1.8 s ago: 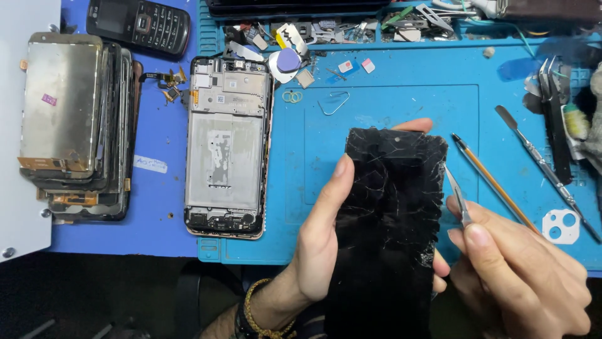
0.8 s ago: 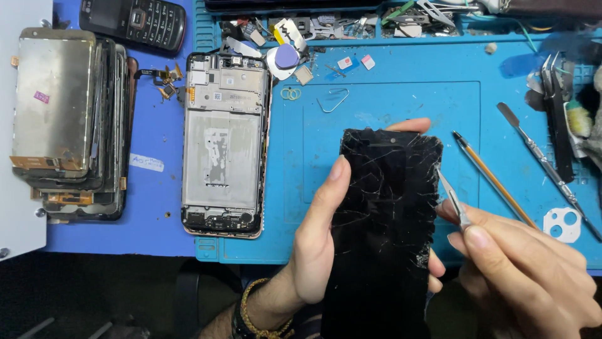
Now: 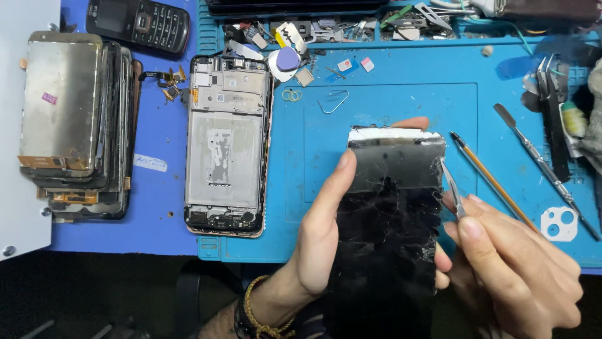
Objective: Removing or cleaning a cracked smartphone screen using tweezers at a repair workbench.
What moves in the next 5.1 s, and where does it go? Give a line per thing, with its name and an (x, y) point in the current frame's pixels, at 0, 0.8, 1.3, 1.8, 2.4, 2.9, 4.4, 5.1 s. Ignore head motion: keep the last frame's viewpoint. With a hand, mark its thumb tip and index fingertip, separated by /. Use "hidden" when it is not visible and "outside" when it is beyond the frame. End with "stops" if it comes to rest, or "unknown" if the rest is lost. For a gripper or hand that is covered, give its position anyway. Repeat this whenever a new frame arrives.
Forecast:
metal scalpel: (467, 232) (476, 240) (467, 234) (491, 253) (471, 239) (464, 209) (474, 247) (500, 247)
left hand: (347, 153)/(415, 147) (337, 161)/(409, 153) (343, 166)/(408, 149) (338, 162)/(408, 147) (345, 153)/(416, 140) (331, 167)/(405, 131) (335, 168)/(407, 162) (340, 170)/(407, 161)
right hand: (439, 244)/(462, 213) (456, 250)/(474, 220) (437, 232)/(463, 210) (470, 227)/(494, 226) (443, 236)/(471, 218) (463, 234)/(480, 225) (449, 240)/(473, 234) (495, 248)/(515, 240)

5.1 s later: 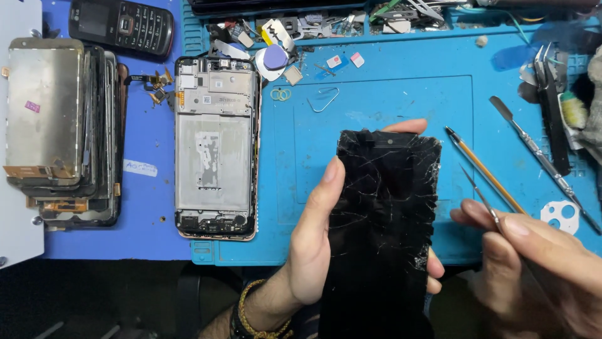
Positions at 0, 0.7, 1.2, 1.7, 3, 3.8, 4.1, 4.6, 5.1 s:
cracked black smartphone screen: (380, 235) (383, 234) (390, 239) (393, 250) (383, 245) (374, 244) (373, 238) (375, 235) (381, 235)
metal scalpel: (506, 239) (479, 237) (551, 228) (481, 200) (487, 195) (476, 206) (511, 208) (557, 198) (534, 203)
left hand: (333, 162)/(405, 150) (335, 159)/(408, 150) (349, 160)/(417, 148) (369, 205)/(430, 157) (353, 171)/(417, 138) (335, 172)/(396, 151) (329, 164)/(390, 158) (329, 167)/(400, 154) (336, 159)/(408, 151)
right hand: (500, 239)/(522, 231) (462, 231)/(490, 234) (547, 222)/(573, 191) (442, 180)/(442, 175) (449, 174)/(439, 181) (430, 192)/(447, 175) (468, 183)/(474, 148) (543, 211)/(526, 192) (529, 204)/(532, 189)

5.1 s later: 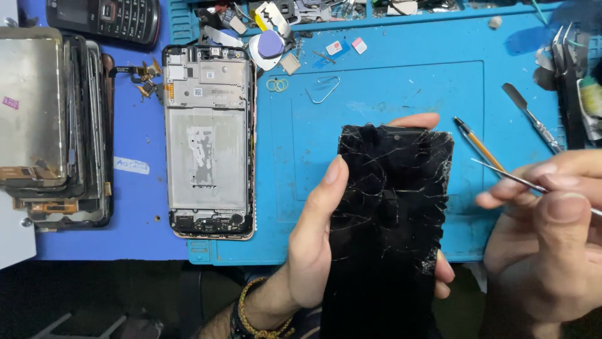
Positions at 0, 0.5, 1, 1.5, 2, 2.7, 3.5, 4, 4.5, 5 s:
cracked black smartphone screen: (385, 234) (389, 235) (397, 242) (398, 245) (387, 244) (387, 243) (397, 245) (392, 239) stops
metal scalpel: (553, 194) (544, 183) (541, 184) (542, 184) (546, 168) (545, 168) (546, 181) (541, 197) (539, 206) (473, 237)
left hand: (335, 152)/(417, 140) (339, 161)/(419, 147) (342, 173)/(428, 139) (340, 151)/(433, 129) (345, 152)/(426, 152) (343, 153)/(428, 155) (338, 152)/(427, 141) (340, 149)/(422, 145) stops
right hand: (548, 195)/(552, 179) (554, 175)/(555, 176) (547, 175)/(550, 181) (538, 173)/(542, 184) (517, 156)/(535, 165) (518, 156)/(537, 169) (531, 167)/(545, 178) (534, 189)/(546, 194) (532, 194)/(546, 201) (450, 241)/(457, 227)

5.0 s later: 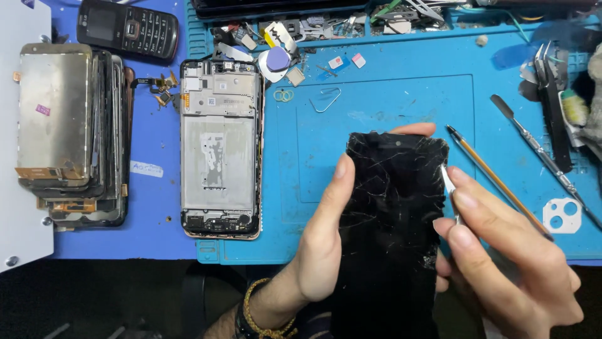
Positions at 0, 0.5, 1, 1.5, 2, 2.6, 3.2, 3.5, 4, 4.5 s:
cracked black smartphone screen: (390, 236) (395, 242) (388, 238) (390, 238) (390, 242) (387, 239) (389, 237) (387, 239) (390, 241) (370, 240)
metal scalpel: (462, 235) (527, 240) (525, 245) (487, 238) (508, 248) (498, 244) (483, 240) (499, 243) (488, 241) (570, 231)
left hand: (339, 157)/(413, 153) (338, 167)/(423, 161) (330, 155)/(413, 158) (339, 157)/(415, 156) (340, 160)/(419, 154) (334, 156)/(417, 156) (350, 156)/(423, 156) (354, 153)/(426, 158) (359, 154)/(431, 160) (343, 148)/(428, 147)
right hand: (442, 241)/(446, 225) (533, 228)/(488, 195) (504, 224)/(532, 227) (450, 227)/(477, 218) (497, 257)/(506, 230) (476, 252)/(500, 230) (467, 255)/(471, 231) (472, 262)/(488, 228) (479, 248)/(478, 237) (565, 258)/(570, 222)

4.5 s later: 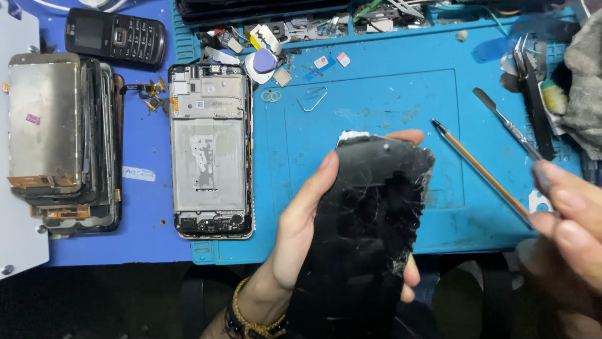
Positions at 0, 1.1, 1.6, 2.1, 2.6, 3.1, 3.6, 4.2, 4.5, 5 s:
cracked black smartphone screen: (362, 236) (373, 234) (389, 247) (388, 265) (395, 262) (408, 264) (374, 239) (374, 236) (384, 245) (387, 227)
metal scalpel: (563, 221) (496, 236) (464, 219) (475, 222) (493, 234) (520, 197) (529, 246) (592, 225) (557, 204) (533, 197)
left hand: (332, 147)/(415, 143) (335, 151)/(409, 152) (348, 168)/(433, 153) (355, 170)/(451, 160) (366, 167)/(465, 159) (378, 190)/(456, 169) (312, 161)/(409, 121) (311, 142)/(407, 126) (329, 154)/(412, 146) (341, 146)/(413, 140)
right hand: (559, 249)/(561, 212) (498, 239)/(487, 213) (473, 216)/(459, 195) (474, 224)/(466, 187) (470, 231)/(481, 201) (523, 185)/(481, 154) (482, 207)/(482, 217) (530, 190)/(556, 194) (534, 179)/(559, 186) (531, 202)/(539, 197)

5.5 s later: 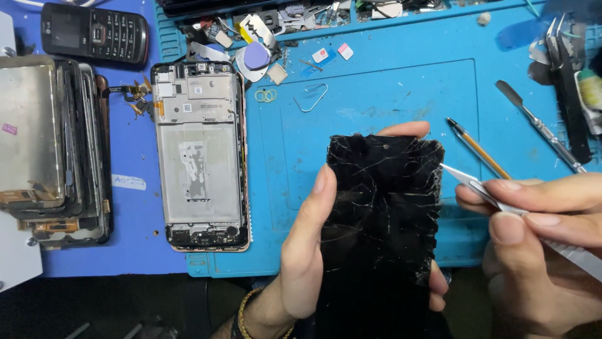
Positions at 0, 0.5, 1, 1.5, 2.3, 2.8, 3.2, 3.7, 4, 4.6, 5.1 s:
cracked black smartphone screen: (378, 245) (388, 259) (379, 251) (378, 248) (383, 249) (379, 247) stops
metal scalpel: (529, 221) (562, 211) (539, 226) (526, 223) (529, 229) (512, 235) (496, 241) (492, 242) (492, 239) (526, 224) (509, 240)
left hand: (323, 158)/(410, 143) (331, 167)/(414, 157) (322, 162)/(409, 156) (322, 164)/(403, 161) (327, 168)/(406, 165) (319, 166)/(398, 163) (316, 163)/(400, 144) (315, 170)/(395, 155) (312, 166)/(392, 154) (318, 170)/(382, 148) (319, 167)/(391, 149)
right hand: (508, 208)/(508, 199) (562, 213)/(548, 208) (539, 213)/(527, 213) (519, 219)/(516, 217) (507, 210)/(518, 220) unknown

